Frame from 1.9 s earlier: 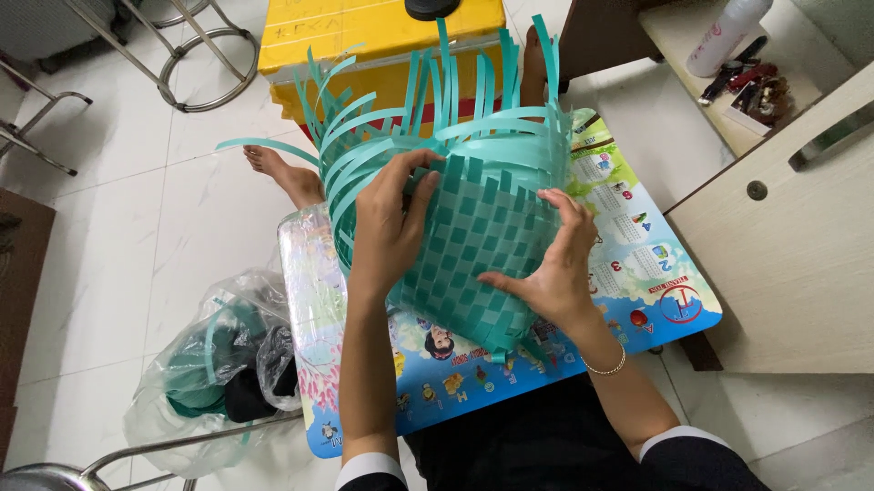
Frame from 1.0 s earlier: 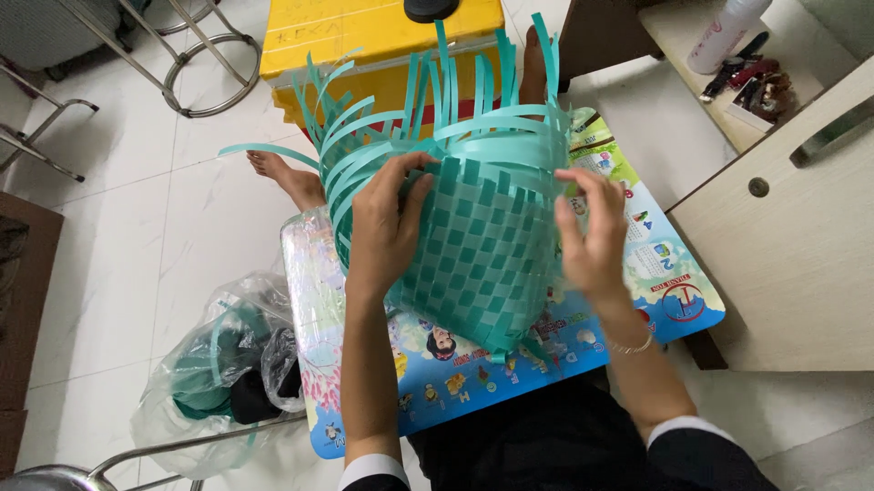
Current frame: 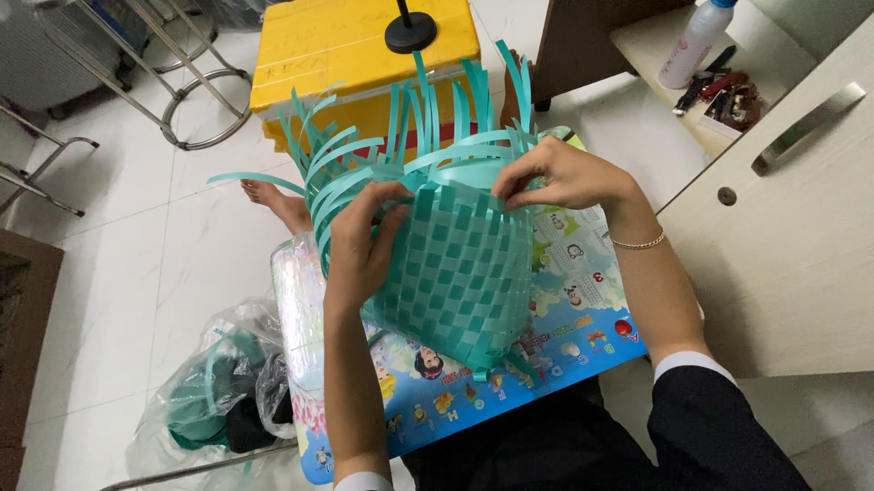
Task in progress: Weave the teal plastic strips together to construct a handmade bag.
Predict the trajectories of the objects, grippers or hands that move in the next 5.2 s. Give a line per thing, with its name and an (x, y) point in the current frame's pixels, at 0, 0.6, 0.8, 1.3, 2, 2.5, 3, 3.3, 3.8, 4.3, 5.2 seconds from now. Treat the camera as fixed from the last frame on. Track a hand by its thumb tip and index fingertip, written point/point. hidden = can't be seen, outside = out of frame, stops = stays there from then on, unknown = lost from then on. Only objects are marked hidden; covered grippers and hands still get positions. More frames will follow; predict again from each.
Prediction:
left hand: (395, 203)/(410, 197) (397, 192)/(408, 186) (394, 190)/(404, 183) (390, 191)/(399, 181) (393, 196)/(402, 184) (391, 197)/(400, 185) (396, 199)/(404, 187) (394, 199)/(405, 187) (394, 199)/(406, 188) (391, 198)/(400, 186) (420, 208)/(402, 196)
right hand: (505, 205)/(489, 203) (511, 212)/(510, 215) (508, 207)/(511, 209) (505, 209)/(486, 210) (502, 215)/(484, 213) (490, 202)/(479, 208) (484, 203)/(467, 195) (488, 213)/(471, 203) (485, 201)/(467, 199) (487, 212)/(459, 202) (453, 216)/(442, 216)

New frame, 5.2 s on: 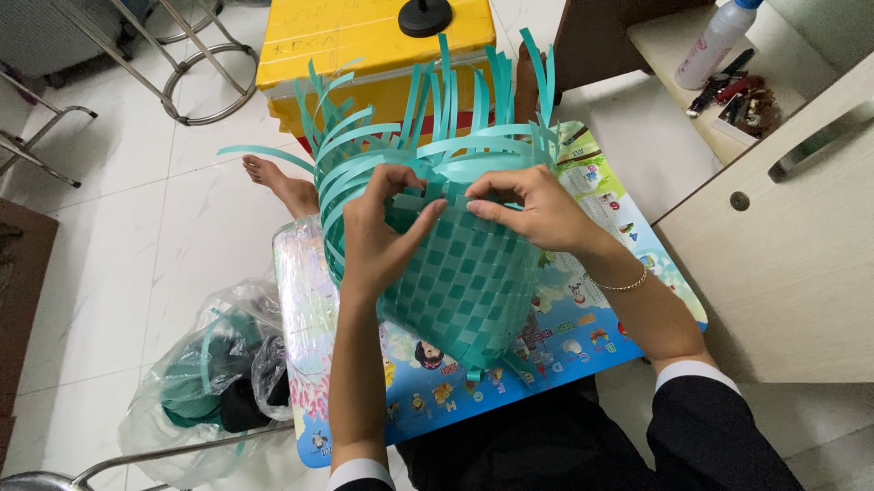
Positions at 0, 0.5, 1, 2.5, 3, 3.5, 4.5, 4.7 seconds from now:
left hand: (440, 195)/(422, 181) (445, 211)/(421, 195) (445, 212)/(419, 197) (445, 209)/(431, 191) (450, 209)/(435, 190) stops
right hand: (471, 205)/(460, 205) (467, 204)/(457, 207) (468, 207)/(454, 203) (480, 196)/(468, 189) (483, 194)/(465, 182) (485, 195)/(464, 183) (465, 198)/(467, 208) (469, 197)/(469, 208)

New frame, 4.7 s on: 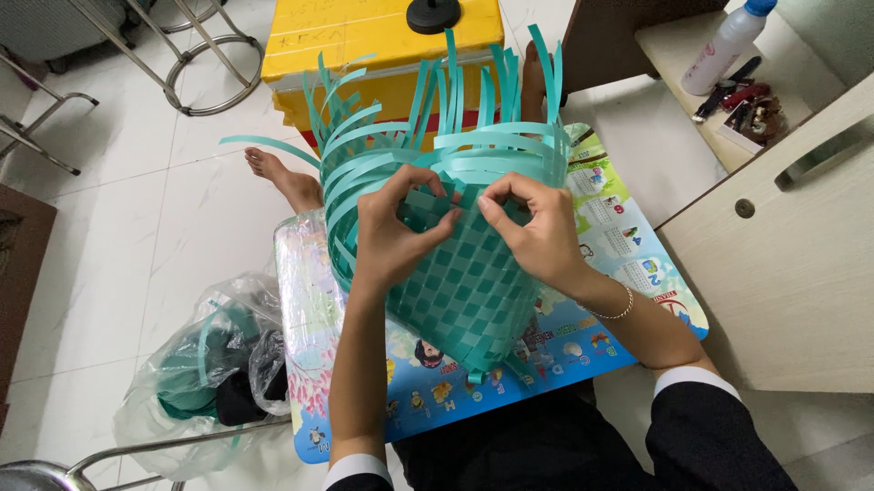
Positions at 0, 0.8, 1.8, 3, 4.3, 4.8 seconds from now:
left hand: (463, 206)/(446, 188) (456, 201)/(448, 180) (416, 179)/(429, 152) (418, 179)/(432, 169) (446, 175)/(446, 164) (448, 177)/(447, 164)
right hand: (479, 194)/(479, 206) (479, 202)/(476, 201) (473, 210)/(473, 187) (516, 259)/(511, 245) (486, 264)/(503, 239) (510, 253)/(543, 221)

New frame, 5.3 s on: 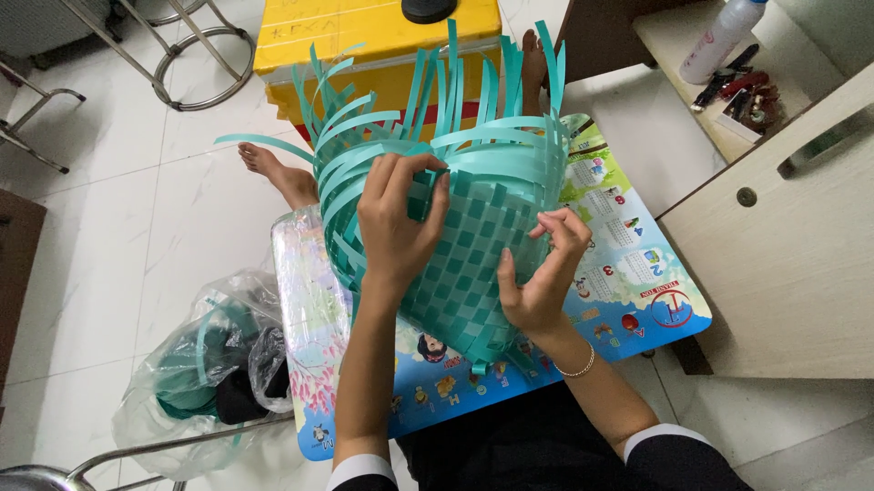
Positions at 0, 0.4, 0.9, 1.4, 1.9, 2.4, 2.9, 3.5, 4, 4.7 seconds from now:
teal woven plastic bag: (447, 226) (448, 226) (447, 227) (448, 227) (449, 226) (449, 226) (450, 228) (449, 214) (440, 218) (458, 196)
left hand: (444, 174)/(444, 160) (445, 175)/(443, 161) (444, 175)/(444, 161) (445, 178)/(445, 164) (446, 178)/(445, 163) (446, 178)/(444, 163) (446, 183)/(457, 153) (313, 151)/(307, 144) (301, 173)/(318, 188) (391, 271)/(328, 216)
right hand: (504, 248)/(537, 214) (511, 247)/(543, 218) (515, 238)/(553, 210) (516, 238)/(556, 206) (523, 234)/(563, 205) (523, 236)/(560, 209) (522, 241)/(534, 203) (557, 225)/(593, 190) (532, 234)/(556, 215) (591, 247)/(591, 154)

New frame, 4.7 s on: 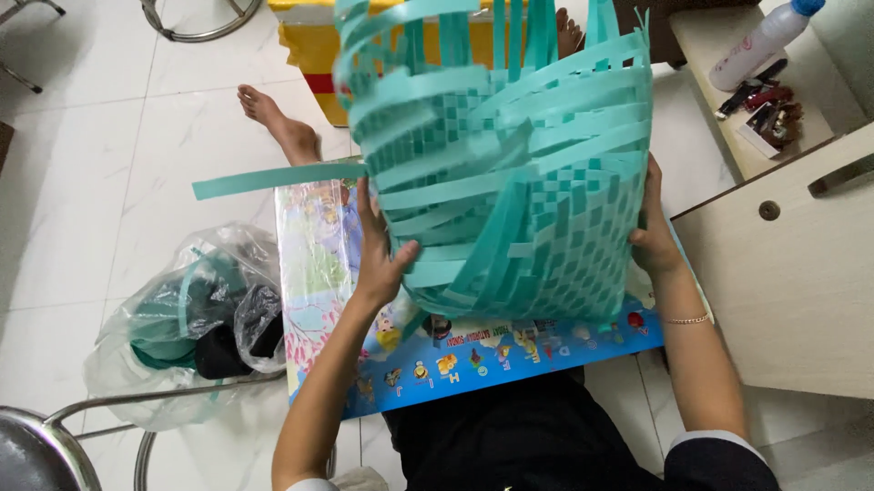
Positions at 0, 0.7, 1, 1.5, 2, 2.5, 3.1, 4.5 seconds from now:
left hand: (422, 241)/(357, 173) (425, 256)/(397, 213) (437, 264)/(443, 247) (468, 262)/(474, 256) (472, 266)/(481, 255) (469, 262)/(474, 244) (470, 259)/(477, 239) (484, 258)/(482, 263)
right hand: (634, 242)/(642, 145) (664, 180)/(667, 161) (588, 266)/(586, 254) (532, 267)/(524, 247) (531, 257)/(521, 247) (526, 253)/(531, 256) (567, 247)/(553, 232) (551, 271)/(545, 254)

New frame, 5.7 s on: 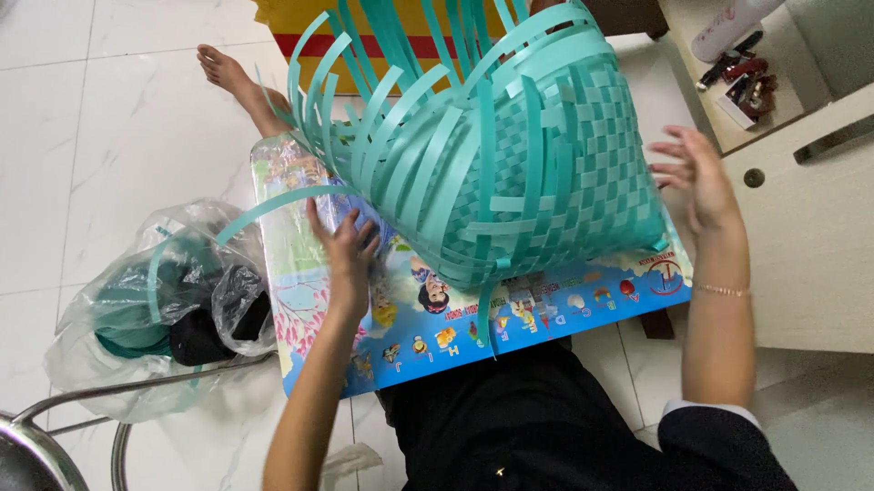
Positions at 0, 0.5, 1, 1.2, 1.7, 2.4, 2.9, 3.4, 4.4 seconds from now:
teal woven plastic bag: (486, 150) (506, 150) (515, 167) (516, 164) (499, 157) stops
left hand: (350, 217)/(310, 201) (454, 218)/(405, 135) (461, 251)/(418, 156) (461, 248)/(422, 155) (448, 228)/(413, 163) (459, 249)/(447, 239) (456, 257)/(450, 252) (461, 256)/(461, 263) (465, 251)/(472, 248)
right hand: (685, 132)/(661, 132) (628, 139)/(601, 103) (645, 172)/(620, 115) (643, 165)/(621, 115) (626, 178)/(629, 161) (506, 261)/(525, 219) (520, 253)/(539, 225) (516, 256)/(511, 243) (506, 265)/(498, 254)

